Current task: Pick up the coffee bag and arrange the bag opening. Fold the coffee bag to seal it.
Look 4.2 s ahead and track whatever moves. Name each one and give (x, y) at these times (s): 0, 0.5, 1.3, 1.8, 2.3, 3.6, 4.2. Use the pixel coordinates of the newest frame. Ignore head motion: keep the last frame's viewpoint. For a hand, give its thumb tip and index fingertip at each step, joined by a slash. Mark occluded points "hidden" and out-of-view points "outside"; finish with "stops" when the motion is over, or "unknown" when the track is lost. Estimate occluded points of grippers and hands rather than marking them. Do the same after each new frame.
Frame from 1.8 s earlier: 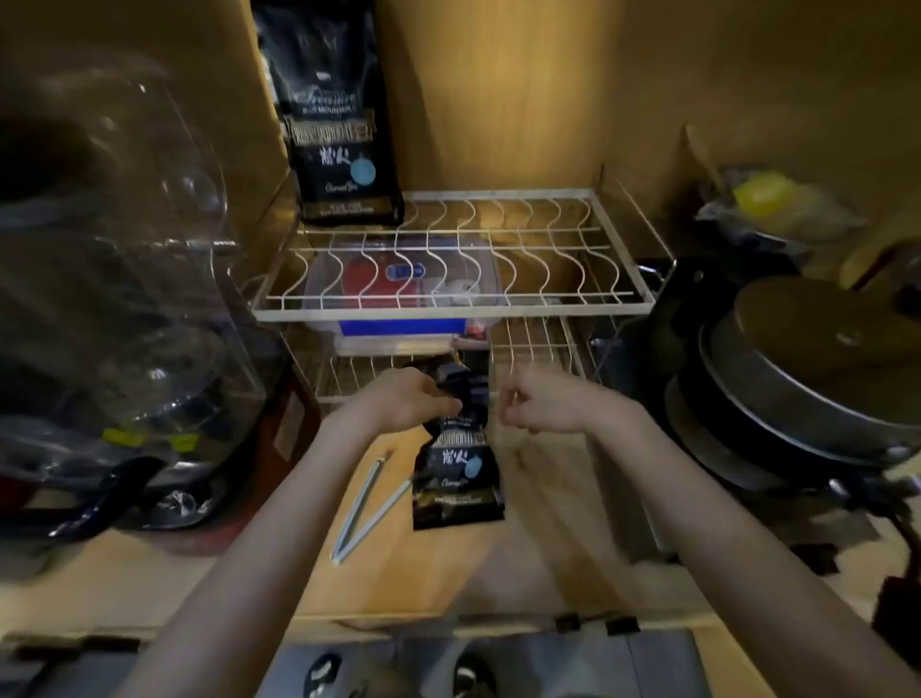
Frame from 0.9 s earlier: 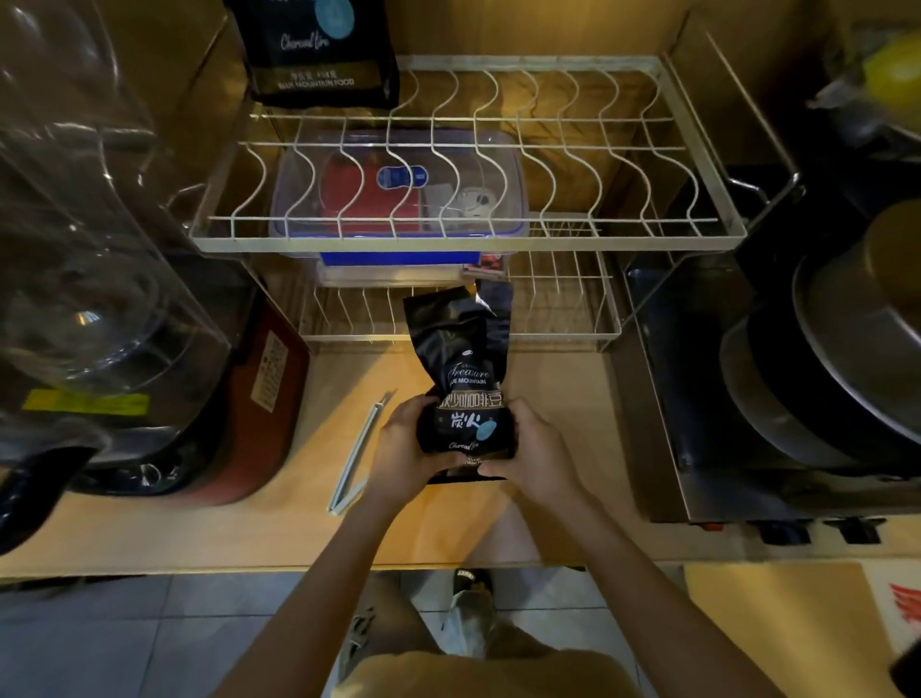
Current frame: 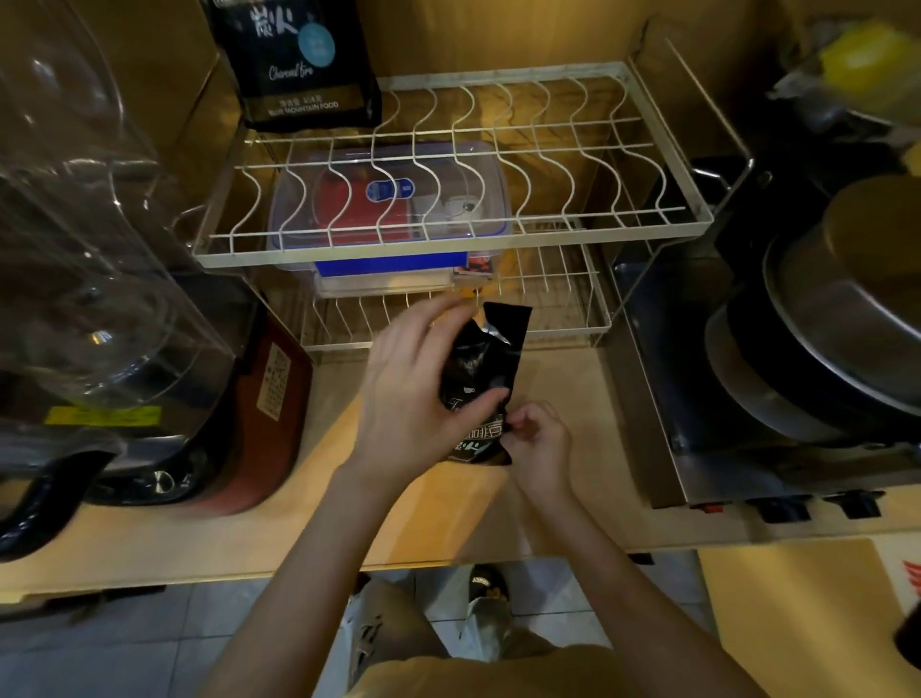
black coffee bag: (481, 377) (485, 424) (474, 447) (477, 457) (485, 430) (468, 403) (480, 386)
left hand: (504, 384)/(470, 299) (517, 365)/(512, 358) (486, 411)/(496, 398) (497, 427)/(520, 415) (495, 373)/(499, 365) (439, 476)/(427, 460) (440, 466)/(435, 463)
right hand: (510, 440)/(505, 427) (502, 471)/(511, 451) (519, 475)/(507, 472) (515, 440)/(505, 437) (530, 449)/(524, 441) (519, 462)/(505, 441) (457, 463)/(449, 462)

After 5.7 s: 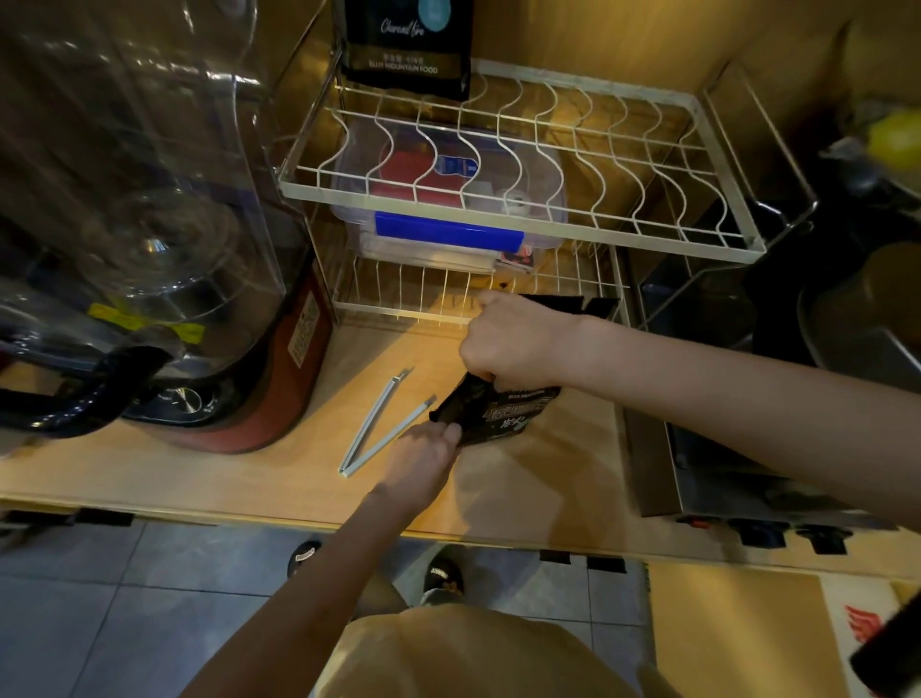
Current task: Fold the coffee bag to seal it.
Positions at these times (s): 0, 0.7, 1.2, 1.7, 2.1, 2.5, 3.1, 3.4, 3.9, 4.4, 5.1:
black coffee bag: (507, 400) (513, 393) (512, 403) (519, 392) (522, 382) (515, 382) (510, 383) (506, 386) (503, 379) (517, 382) (513, 383)
left hand: (454, 454)/(449, 446) (464, 447)/(460, 441) (496, 398)/(479, 357) (489, 387)/(486, 374) (498, 406)/(495, 352) (501, 394)/(487, 360) (480, 367)/(484, 369) (504, 381)/(501, 359) (493, 367)/(491, 356) (503, 373)/(508, 365) (501, 377)/(500, 362)
right hand: (481, 369)/(490, 367) (500, 338)/(492, 340) (489, 348)/(485, 347) (510, 326)/(501, 322) (485, 336)/(492, 336) (504, 346)/(495, 341) (535, 345)/(524, 334) (530, 354)/(526, 349) (538, 365)/(536, 301) (529, 405)/(537, 364) (541, 397)/(538, 377)

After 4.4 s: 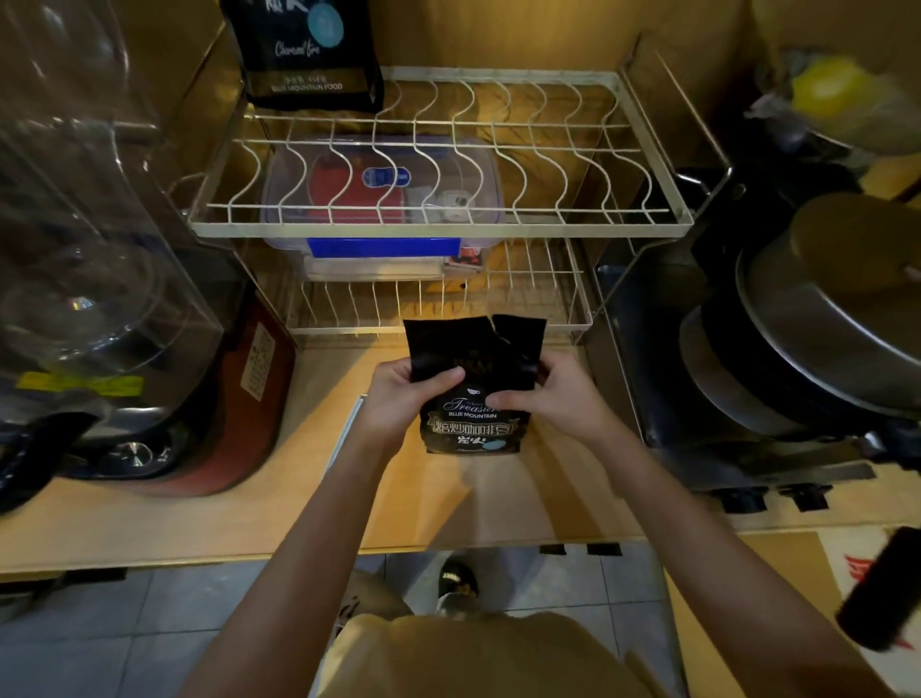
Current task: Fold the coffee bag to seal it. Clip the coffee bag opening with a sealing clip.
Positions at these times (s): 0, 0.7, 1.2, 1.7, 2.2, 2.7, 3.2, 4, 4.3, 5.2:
black coffee bag: (473, 384) (471, 385) (463, 382) (459, 385) (456, 399) (459, 402) (460, 396) (460, 403) (443, 416) (443, 417)
light blue sealing clip: (347, 430) (347, 430) (347, 430) (347, 430) (347, 430) (347, 430) (362, 433) (402, 365) (420, 392) (448, 377)
left hand: (458, 377)/(462, 368) (457, 382)/(454, 367) (455, 378)/(439, 348) (420, 348)/(390, 321) (431, 376)/(431, 350) (429, 360)/(429, 359) (359, 468)/(348, 451) (360, 412)/(365, 396) (379, 395)/(387, 379) (401, 388)/(404, 366)
right hand: (488, 406)/(493, 363) (501, 395)/(498, 376) (484, 385)/(484, 362) (503, 350)/(509, 323) (494, 379)/(489, 349) (491, 369)/(492, 361) (499, 360)/(495, 350) (497, 371)/(491, 358) (477, 376)/(474, 371) (486, 394)/(483, 354)

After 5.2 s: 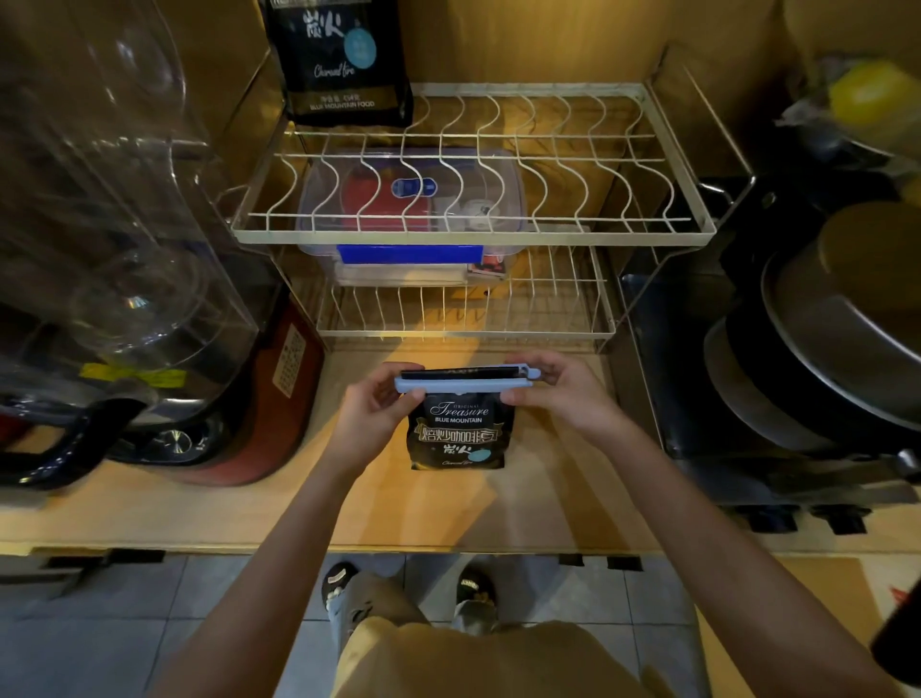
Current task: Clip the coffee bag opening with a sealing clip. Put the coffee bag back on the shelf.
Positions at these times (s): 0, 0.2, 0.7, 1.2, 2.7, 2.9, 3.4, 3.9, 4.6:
black coffee bag: (460, 420) (461, 422) (468, 433) (471, 437) (465, 414) (464, 362) (505, 21) outside outside
light blue sealing clip: (466, 381) (469, 382) (504, 385) (509, 391) (474, 371) (475, 306) outside outside outside
left hand: (421, 391)/(424, 370) (424, 390)/(429, 369) (508, 394)/(507, 372) (505, 391)/(506, 380) (437, 479)/(423, 422) (434, 440)/(425, 384) (437, 191)/(438, 98) (459, 12)/outside (498, 100)/outside
right hand: (503, 400)/(502, 361) (504, 395)/(507, 365) (512, 401)/(509, 371) (523, 392)/(526, 383) (490, 474)/(495, 408) (498, 436)/(500, 355) (550, 186)/(552, 50) (533, 6)/outside (499, 84)/(501, 39)

